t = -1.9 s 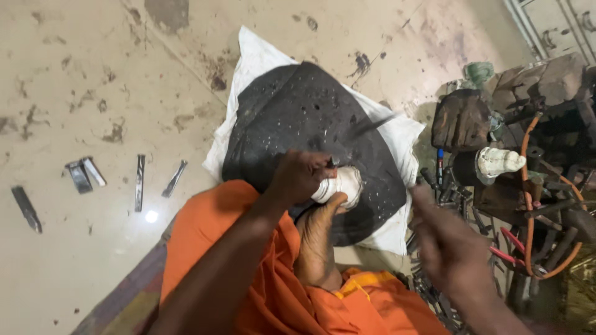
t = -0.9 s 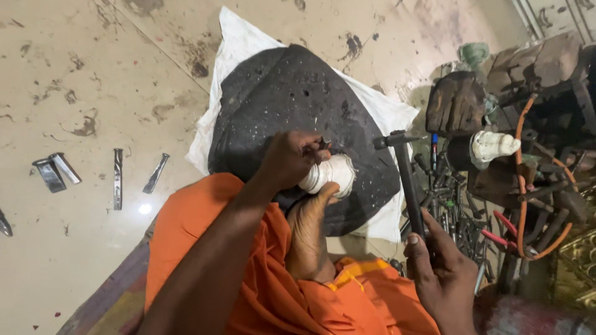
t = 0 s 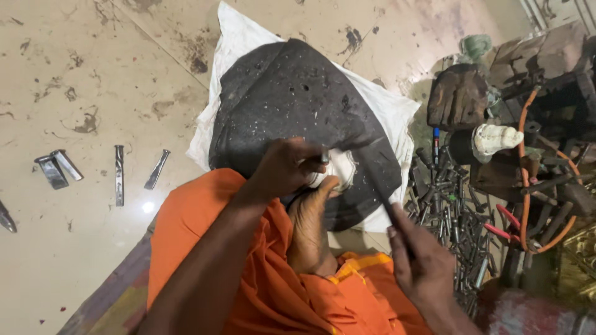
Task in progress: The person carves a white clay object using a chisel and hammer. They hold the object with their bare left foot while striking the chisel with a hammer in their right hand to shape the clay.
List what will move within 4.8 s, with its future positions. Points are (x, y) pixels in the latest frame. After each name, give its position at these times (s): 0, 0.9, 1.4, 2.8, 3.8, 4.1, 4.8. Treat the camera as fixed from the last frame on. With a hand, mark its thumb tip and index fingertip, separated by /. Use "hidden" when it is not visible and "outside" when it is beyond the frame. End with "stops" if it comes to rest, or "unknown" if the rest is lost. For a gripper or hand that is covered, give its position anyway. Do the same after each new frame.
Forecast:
dark-handled hammer: (377, 181) (433, 142) (407, 133) (388, 165) (361, 166) (378, 159) (347, 127)
small flat steel chisel: (321, 158) (303, 160) (301, 160) (303, 170) (299, 148) (296, 130) (279, 151)
white ridged clay piece: (335, 169) (335, 169) (335, 169) (335, 169) (335, 169) (335, 169) (327, 158)
left hand: (323, 163)/(327, 154) (307, 163)/(315, 154) (308, 165)/(313, 155) (300, 171)/(315, 159) (316, 152)/(314, 146) (309, 134)/(306, 127) (295, 148)/(295, 145)
right hand: (397, 235)/(402, 208) (440, 216)/(465, 183) (452, 214)/(460, 182) (436, 226)/(448, 199) (398, 212)/(389, 174) (396, 197)/(403, 165) (340, 148)/(341, 139)

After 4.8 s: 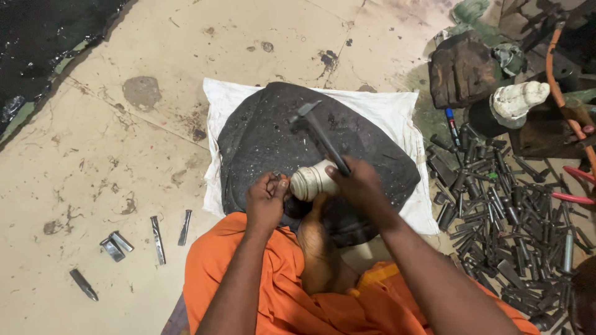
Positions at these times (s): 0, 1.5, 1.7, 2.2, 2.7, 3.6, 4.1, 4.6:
dark-handled hammer: (328, 146) (364, 130) (377, 140) (328, 177) (354, 158) (343, 207) (352, 218) (366, 228)
small flat steel chisel: (274, 185) (290, 163) (294, 164) (297, 168) (300, 174) (307, 181) (308, 189) (317, 194)
left hand: (288, 178)/(288, 176) (297, 168)/(300, 162) (298, 170)/(303, 162) (300, 173)/(301, 162) (299, 175)/(304, 164) (307, 185)/(311, 176) (311, 191)/(316, 184) (308, 198)/(317, 192)
right hand: (324, 167)/(328, 157) (372, 161)/(377, 168) (388, 185)/(394, 167) (351, 208)/(342, 169) (373, 223)/(366, 191) (378, 256)/(377, 229) (379, 262)/(382, 237) (383, 266)/(389, 246)

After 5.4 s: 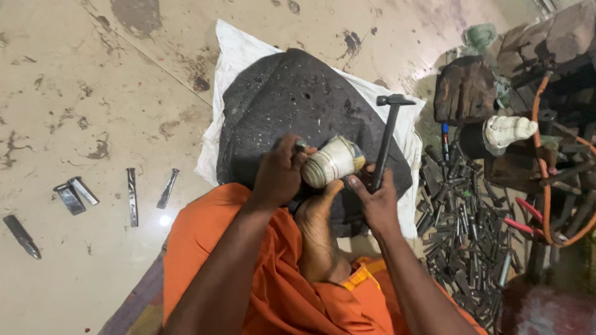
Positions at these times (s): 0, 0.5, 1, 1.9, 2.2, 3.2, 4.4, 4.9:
dark-handled hammer: (386, 144) (370, 115) (356, 126) (385, 151) (381, 157) (395, 195) (419, 174) (453, 156)
small flat steel chisel: (300, 149) (299, 140) (296, 135) (331, 143) (333, 144) (345, 161) (339, 142) (343, 146)
left hand: (305, 149)/(303, 143) (308, 145)/(305, 131) (305, 137)/(305, 133) (329, 152)/(331, 138) (330, 153)/(335, 139) (336, 160)/(347, 153) (333, 145)/(337, 136) (338, 149)/(345, 141)
right hand: (352, 181)/(366, 177) (354, 148)/(374, 146) (355, 155)/(373, 148) (420, 184)/(419, 155) (421, 201)/(424, 167) (407, 247)/(414, 219) (427, 228)/(435, 200) (445, 215)/(458, 186)

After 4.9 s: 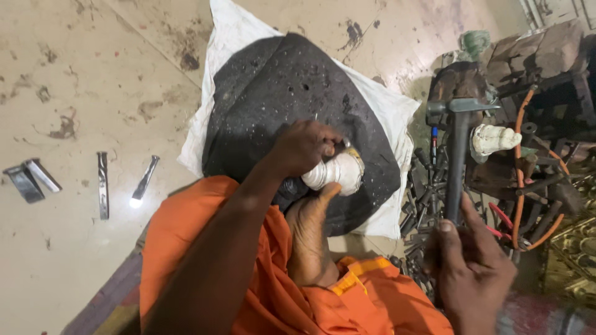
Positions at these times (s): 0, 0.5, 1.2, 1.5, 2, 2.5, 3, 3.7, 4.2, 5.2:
dark-handled hammer: (456, 167) (468, 181) (375, 216) (381, 222) (415, 196) (393, 141) (372, 139) (362, 125) (341, 111) (385, 153)
small flat steel chisel: (341, 145) (343, 155) (337, 169) (337, 173) (313, 119) (315, 129) (314, 133) (314, 132) (308, 135) (342, 154)
white ridged clay piece: (335, 173) (335, 173) (335, 173) (335, 173) (335, 173) (333, 161) (332, 171) (331, 169) (329, 170) (362, 176)
left hand: (336, 148)/(343, 139) (335, 154)/(347, 149) (337, 164)/(348, 162) (335, 174)/(347, 167) (314, 123)/(320, 119) (318, 133)/(318, 123) (314, 140)/(315, 136) (324, 144)/(319, 138) (315, 142)/(307, 140) (349, 162)/(348, 155)
right hand: (444, 227)/(458, 198) (431, 243)/(447, 218) (381, 265)/(397, 241) (377, 266)/(393, 246) (385, 229)/(391, 226) (358, 159)/(372, 160) (356, 167)/(366, 166) (350, 153)/(370, 152) (340, 144)/(358, 127) (370, 161)/(382, 165)

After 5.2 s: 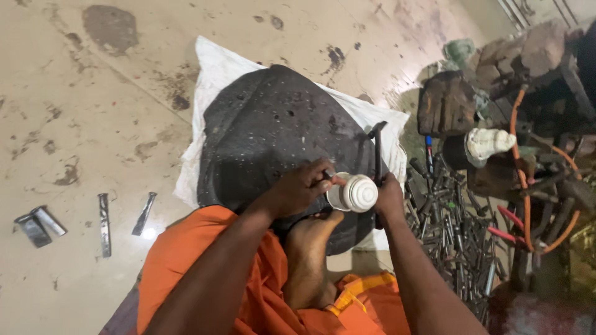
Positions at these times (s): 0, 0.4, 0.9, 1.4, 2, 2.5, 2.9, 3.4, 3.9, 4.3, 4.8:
dark-handled hammer: (378, 167) (385, 199) (366, 249) (358, 250) (364, 252) (366, 252) (361, 250) (370, 255) (375, 256) stops
small flat steel chisel: (327, 175) (271, 144) (270, 171) stops
white ridged clay piece: (353, 193) (350, 191) (350, 191) (350, 191) (351, 190) (335, 207) (327, 213) (312, 207) (308, 211) (310, 217) (326, 221)
metal divider compass: hidden hidden hidden hidden hidden hidden hidden hidden hidden (450, 266) (482, 272)
left hand: (335, 181)/(335, 175) (275, 149)/(274, 141) (280, 172)/(273, 164) (295, 166)/(280, 150) (369, 216)/(368, 170) (342, 214)/(364, 196) (337, 229)/(349, 206) (322, 220)/(330, 197) (318, 228)/(324, 200) (312, 229)/(331, 198) (328, 250)/(338, 195)
right hand: (362, 176)/(376, 179) (379, 207)/(378, 216) (368, 258)/(354, 255) (357, 256)/(346, 253) (362, 251)/(351, 259) (356, 257)/(349, 268) (348, 262)/(343, 270) (354, 264)/(376, 241) (402, 265)/(404, 251) (451, 262)/(452, 250) (475, 272)/(474, 253)

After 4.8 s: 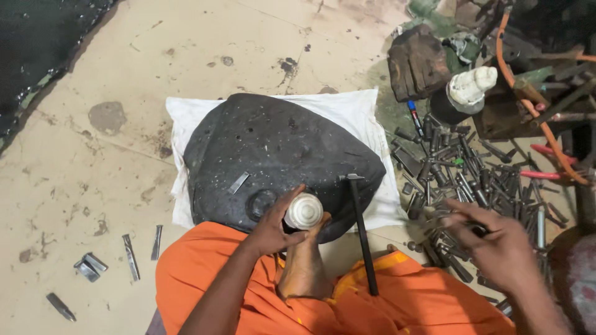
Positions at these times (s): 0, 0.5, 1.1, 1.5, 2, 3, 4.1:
white ridged clay piece: (304, 211) (307, 211) (306, 210) (300, 211) (305, 207) (302, 207) (284, 217)
metal divider compass: (456, 220) (331, 208) (313, 207) (303, 205) (305, 204) (305, 197) (298, 204)
left hand: (306, 237)/(301, 185) (311, 235)/(303, 190) (312, 235)/(305, 190) (313, 233)/(295, 182) (320, 210)/(309, 193) (319, 207)/(307, 188) (221, 192)/(230, 178)
right hand: (446, 221)/(446, 203) (340, 214)/(336, 190) (323, 215)/(318, 194) (298, 197)/(303, 192) (306, 189)/(313, 186) (299, 185)/(316, 171) (293, 190)/(306, 187)

